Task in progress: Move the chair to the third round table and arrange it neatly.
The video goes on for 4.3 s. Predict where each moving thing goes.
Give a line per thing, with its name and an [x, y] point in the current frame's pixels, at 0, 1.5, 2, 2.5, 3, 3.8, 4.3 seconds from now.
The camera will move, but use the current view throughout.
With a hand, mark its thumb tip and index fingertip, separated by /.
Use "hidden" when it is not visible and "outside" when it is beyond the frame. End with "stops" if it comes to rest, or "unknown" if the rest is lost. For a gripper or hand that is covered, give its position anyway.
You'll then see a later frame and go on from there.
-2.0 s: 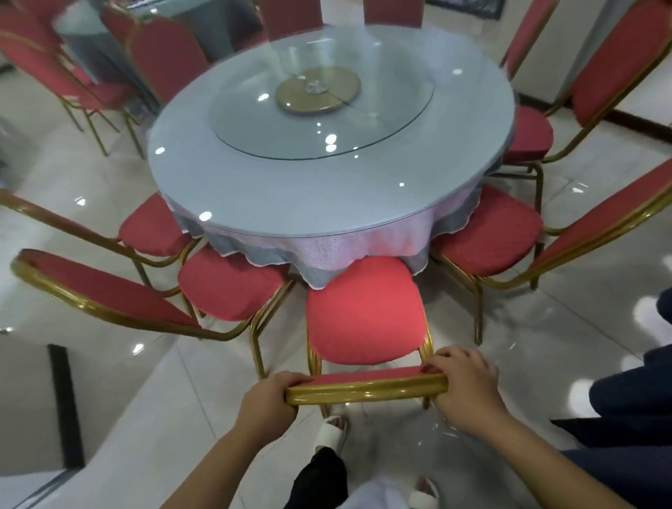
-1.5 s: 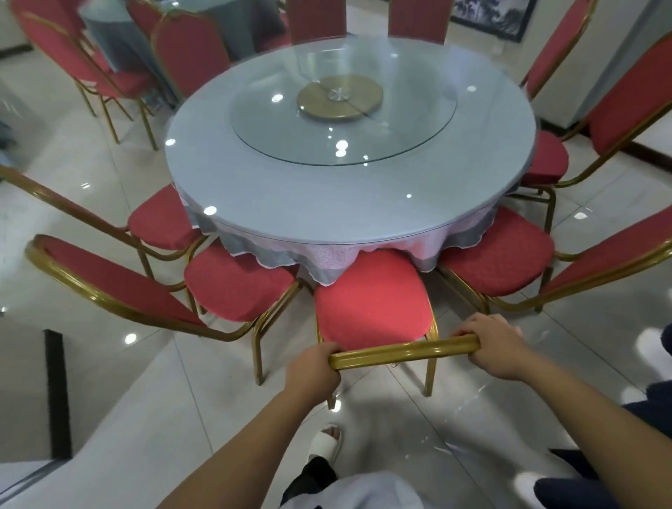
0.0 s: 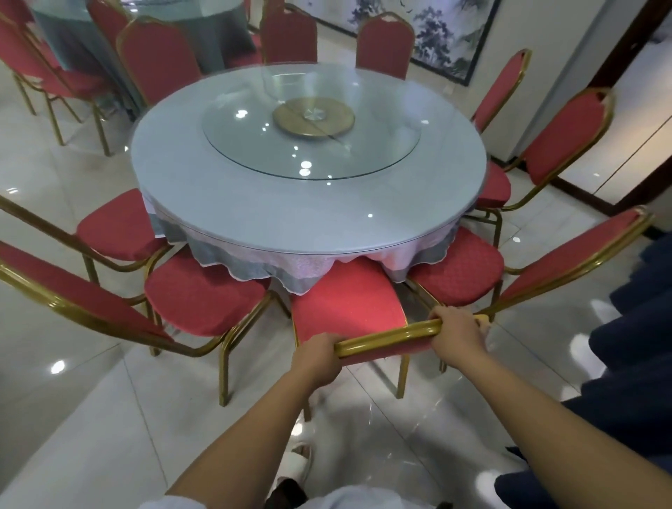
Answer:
red banquet chair with gold frame: [355, 320] [403, 309] stops
red banquet chair with gold frame: [504, 273] [504, 273] [516, 265] [505, 264] [501, 253] [501, 254] [507, 241]
left hand: [329, 357]/[353, 346] [588, 297]/[560, 260] [594, 274]/[580, 250] [594, 269]/[590, 246] [608, 250]/[596, 233] [623, 249]/[600, 234] outside/[659, 157]
right hand: [438, 335]/[426, 326] [621, 261]/[622, 235] [630, 234]/[604, 216] [634, 221]/[610, 220] [625, 202]/[611, 205] [636, 201]/[612, 188] outside/[660, 140]

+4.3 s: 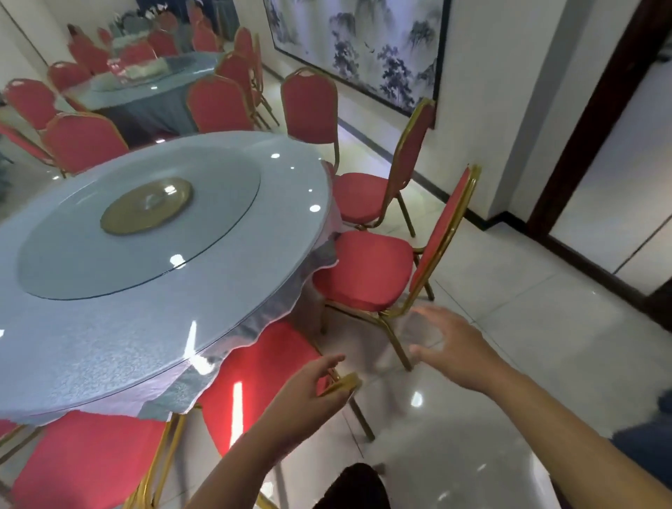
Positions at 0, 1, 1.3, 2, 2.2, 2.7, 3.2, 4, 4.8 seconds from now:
red banquet chair with gold frame: [404, 262] [409, 248] [403, 252] [386, 250] [387, 252] [373, 251] stops
left hand: [357, 390]/[351, 358] [451, 243]/[442, 219] [463, 238]/[445, 225] [454, 210]/[443, 198] [455, 208]/[438, 200] [432, 209]/[421, 199] [436, 212]/[421, 203] [438, 215]/[434, 196] [461, 114]/[438, 106]
right hand: [408, 347]/[409, 306] [469, 193]/[446, 177] [472, 183]/[455, 182] [444, 165]/[438, 164] [445, 162]/[441, 161] [430, 159]/[422, 161] [433, 174]/[423, 172] [437, 168]/[416, 163] [473, 102]/[459, 96]

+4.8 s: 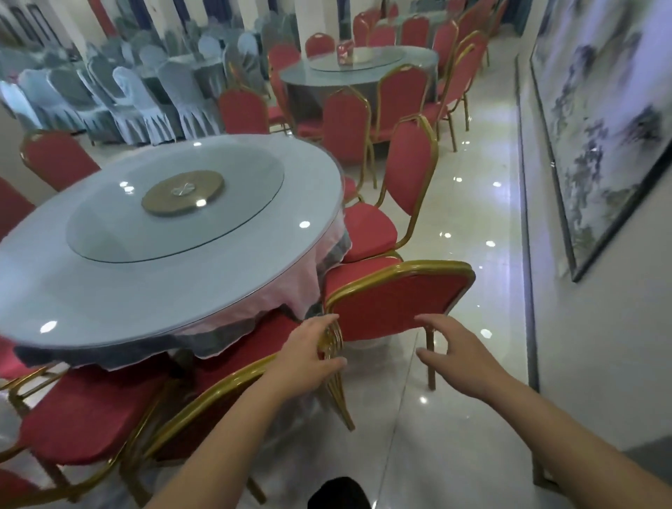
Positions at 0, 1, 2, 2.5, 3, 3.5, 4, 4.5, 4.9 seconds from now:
red banquet chair with gold frame: [383, 299] [381, 275] [403, 241] [406, 263] [390, 253] [386, 252] [386, 250] [338, 314] [338, 314]
left hand: [347, 359]/[339, 312] [363, 262]/[376, 254] [415, 225]/[420, 219] [464, 241]/[451, 232] [436, 229]/[433, 219] [429, 225]/[425, 215] [436, 221]/[433, 212] [443, 166]/[435, 167] [434, 138]/[431, 134]
right hand: [419, 352]/[415, 318] [427, 252]/[417, 248] [459, 196]/[456, 197] [473, 201]/[460, 203] [444, 191]/[436, 193] [438, 188]/[429, 190] [441, 190]/[428, 183] [462, 157]/[450, 154] [453, 122]/[446, 120]

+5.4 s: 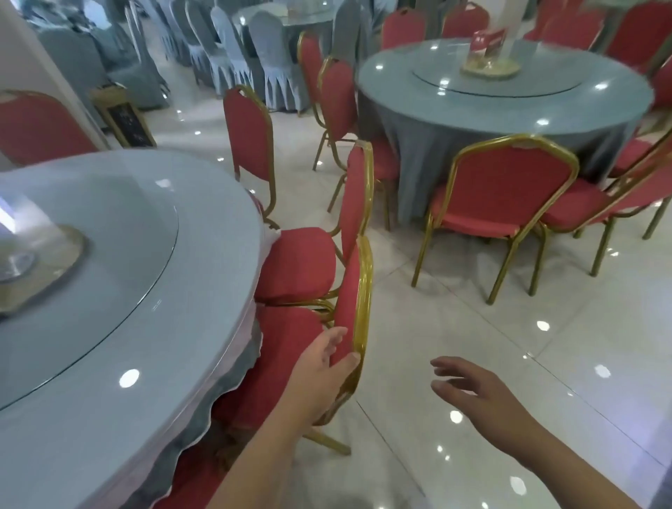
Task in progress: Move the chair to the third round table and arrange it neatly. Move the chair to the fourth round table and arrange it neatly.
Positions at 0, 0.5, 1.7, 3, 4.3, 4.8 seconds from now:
red banquet chair with gold frame: [44, 128] [44, 128] [44, 128] [44, 128] [62, 123] [61, 112]
left hand: [356, 354]/[348, 328] [401, 220]/[393, 206] [294, 114]/[288, 112] [196, 85]/[187, 90] [33, 95]/[20, 104] [46, 95]/[27, 100]
right hand: [432, 387]/[429, 368] [459, 213]/[453, 206] [293, 95]/[287, 93] [201, 70]/[195, 68] [50, 68]/[42, 68] [15, 74]/[3, 78]

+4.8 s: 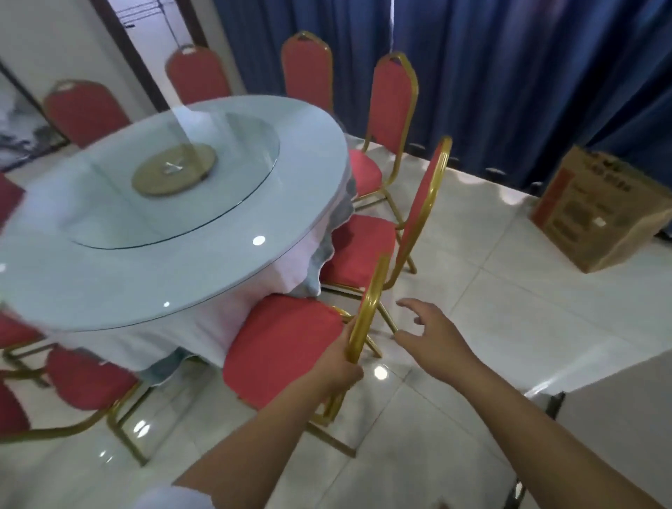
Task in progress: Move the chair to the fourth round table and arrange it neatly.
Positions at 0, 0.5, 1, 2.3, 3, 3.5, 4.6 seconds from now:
red banquet chair with gold frame: [310, 352] [267, 380] [238, 374] [253, 359] stops
red banquet chair with gold frame: [391, 239] [391, 239] [391, 239] [391, 239] [391, 239] [391, 239] [379, 233]
left hand: [359, 373]/[364, 319] [218, 462]/[235, 434] [122, 437]/[145, 417] [152, 413]/[170, 398] [198, 397]/[190, 369] [384, 331]/[383, 303] [447, 181]/[444, 174]
right hand: [391, 329]/[393, 296] [303, 387]/[292, 385] [234, 394]/[222, 396] [284, 351]/[271, 360] [298, 369]/[289, 330] [418, 298]/[418, 279] [465, 146]/[454, 134]

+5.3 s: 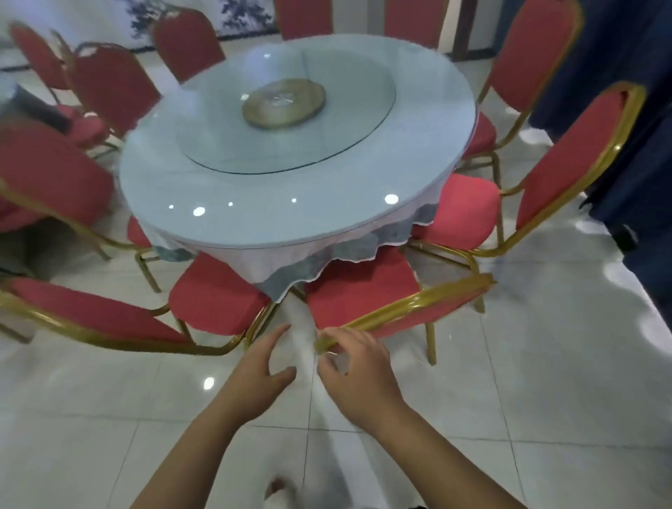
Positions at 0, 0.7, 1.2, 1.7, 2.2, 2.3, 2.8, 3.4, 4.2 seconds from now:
red banquet chair with gold frame: [378, 302] [361, 318] stops
red banquet chair with gold frame: [68, 184] [68, 184] [68, 184] [68, 184] [68, 184] [68, 184] [77, 177] [84, 195] [94, 190]
left hand: [296, 369]/[290, 322] outside outside outside outside outside [5, 136]/[23, 122] [12, 148]/[7, 147] [27, 144]/[24, 143]
right hand: [320, 352]/[319, 329] [19, 346]/[44, 320] outside outside outside outside outside/[4, 164] outside [8, 183]/[9, 181]

